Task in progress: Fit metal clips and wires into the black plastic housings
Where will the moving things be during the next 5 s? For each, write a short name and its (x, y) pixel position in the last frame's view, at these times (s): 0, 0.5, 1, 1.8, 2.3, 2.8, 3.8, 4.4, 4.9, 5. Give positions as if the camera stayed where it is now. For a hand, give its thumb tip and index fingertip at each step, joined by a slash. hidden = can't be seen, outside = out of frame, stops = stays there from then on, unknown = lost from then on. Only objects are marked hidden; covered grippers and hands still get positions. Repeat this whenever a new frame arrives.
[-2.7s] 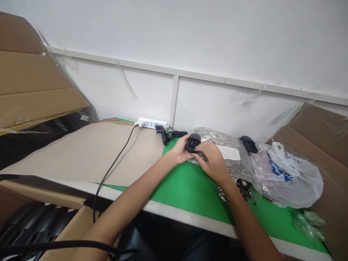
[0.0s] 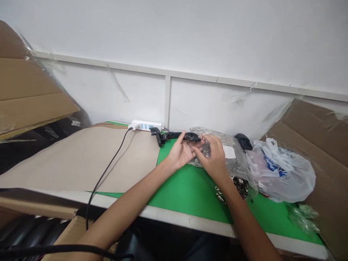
black plastic housing with wires: (192, 137) (196, 139) (208, 135) (211, 150) (212, 151) (211, 155) (215, 160) (214, 162) (213, 161) (213, 159)
left hand: (185, 131)/(198, 136) (188, 131)/(204, 140) (198, 139)/(198, 136) (207, 152)/(209, 149) (206, 153)/(209, 149) (206, 156)/(209, 153) (208, 162)/(201, 159) (204, 162)/(202, 161) (206, 164)/(200, 161) (208, 164)/(200, 160)
right hand: (196, 147)/(201, 136) (204, 145)/(200, 140) (211, 137)/(213, 135) (224, 144)/(214, 141) (229, 144)/(214, 144) (225, 147)/(212, 150) (220, 167)/(212, 145) (218, 170)/(209, 148) (219, 165)/(210, 146) (226, 157)/(215, 142)

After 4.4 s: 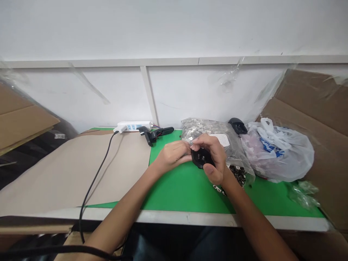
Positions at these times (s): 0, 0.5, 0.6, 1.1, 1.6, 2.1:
black plastic housing with wires: (202, 157) (201, 156) (201, 154) (206, 150) (198, 150) (203, 149)
left hand: (194, 158)/(192, 156) (195, 159)/(190, 157) (197, 159)/(190, 156) (196, 146)/(191, 162) (197, 144)/(193, 160) (201, 150)/(198, 163)
right hand: (204, 167)/(193, 143) (205, 161)/(194, 141) (212, 151)/(200, 135) (221, 137)/(208, 128) (195, 165)/(196, 133) (225, 127)/(205, 124)

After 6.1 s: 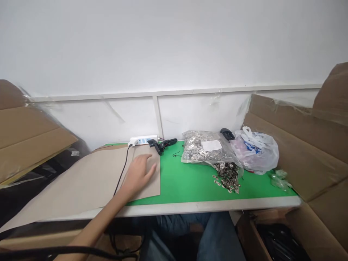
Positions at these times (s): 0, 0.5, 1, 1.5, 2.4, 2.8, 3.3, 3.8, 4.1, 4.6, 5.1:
black plastic housing with wires: (170, 142) (171, 136) (172, 132) (196, 154) (202, 149) (203, 146) (195, 141) (177, 131) (178, 133) stops
small metal clip: hidden hidden hidden (184, 131) hidden hidden (207, 126) (191, 136) (185, 140) hidden hidden
left hand: (153, 164)/(151, 156) (169, 139)/(170, 137) (172, 135)/(175, 134) (194, 159)/(200, 151) (199, 162)/(195, 141) (190, 151)/(195, 153) (190, 143)/(192, 151) (182, 139)/(182, 140) (186, 143)/(185, 140) (188, 145)/(188, 141) (188, 148)/(187, 141)

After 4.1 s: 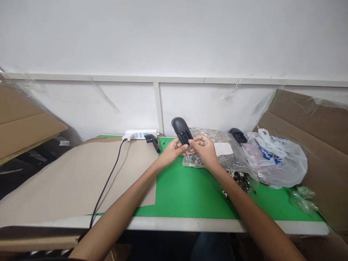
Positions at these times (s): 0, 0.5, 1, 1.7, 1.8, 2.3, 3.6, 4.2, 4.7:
black plastic housing with wires: (182, 131) (183, 133) (183, 133) (182, 136) (182, 137) (183, 138) (184, 140) stops
left hand: (190, 145)/(189, 140) (193, 148)/(192, 141) (193, 151)/(192, 141) (187, 145)/(187, 147) stops
right hand: (188, 139)/(193, 142) (188, 141)/(193, 144) (187, 142)/(195, 144) (190, 145)/(188, 146) (190, 146)/(188, 147) (190, 147)/(188, 149) (187, 151)/(185, 148) stops

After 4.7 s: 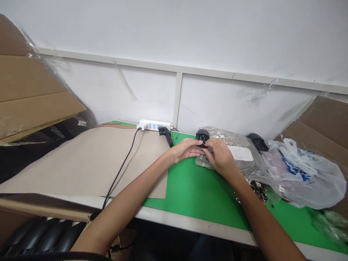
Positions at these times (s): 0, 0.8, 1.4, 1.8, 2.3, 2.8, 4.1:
black plastic housing with wires: (203, 138) (192, 132) (191, 138) (192, 141) (193, 148) (195, 131) (200, 146)
left hand: (205, 142)/(203, 145) (208, 141)/(205, 134) (210, 144)/(206, 135) (212, 144)/(204, 134) (213, 148)/(202, 133) (202, 136)/(208, 134) (194, 128)/(204, 149)
right hand: (204, 149)/(203, 146) (208, 145)/(211, 140) (209, 144)/(208, 141) (211, 145)/(209, 143) (212, 146)/(211, 143) (203, 153)/(215, 144) (191, 163)/(212, 133)

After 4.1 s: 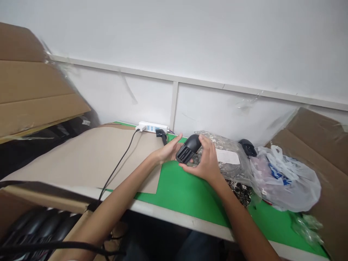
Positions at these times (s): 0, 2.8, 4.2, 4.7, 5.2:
black plastic housing with wires: hidden hidden (190, 131) (198, 141) (195, 142)
small metal clip: hidden hidden (222, 134) (208, 142) (211, 142)
left hand: (184, 132)/(194, 151) (77, 201)/(74, 189) (190, 135)/(193, 132) (198, 143)/(202, 143) (195, 140)/(192, 137)
right hand: (180, 163)/(198, 137) (223, 204)/(226, 197) (225, 133)/(222, 133) (210, 144)/(209, 143) (213, 143)/(212, 143)

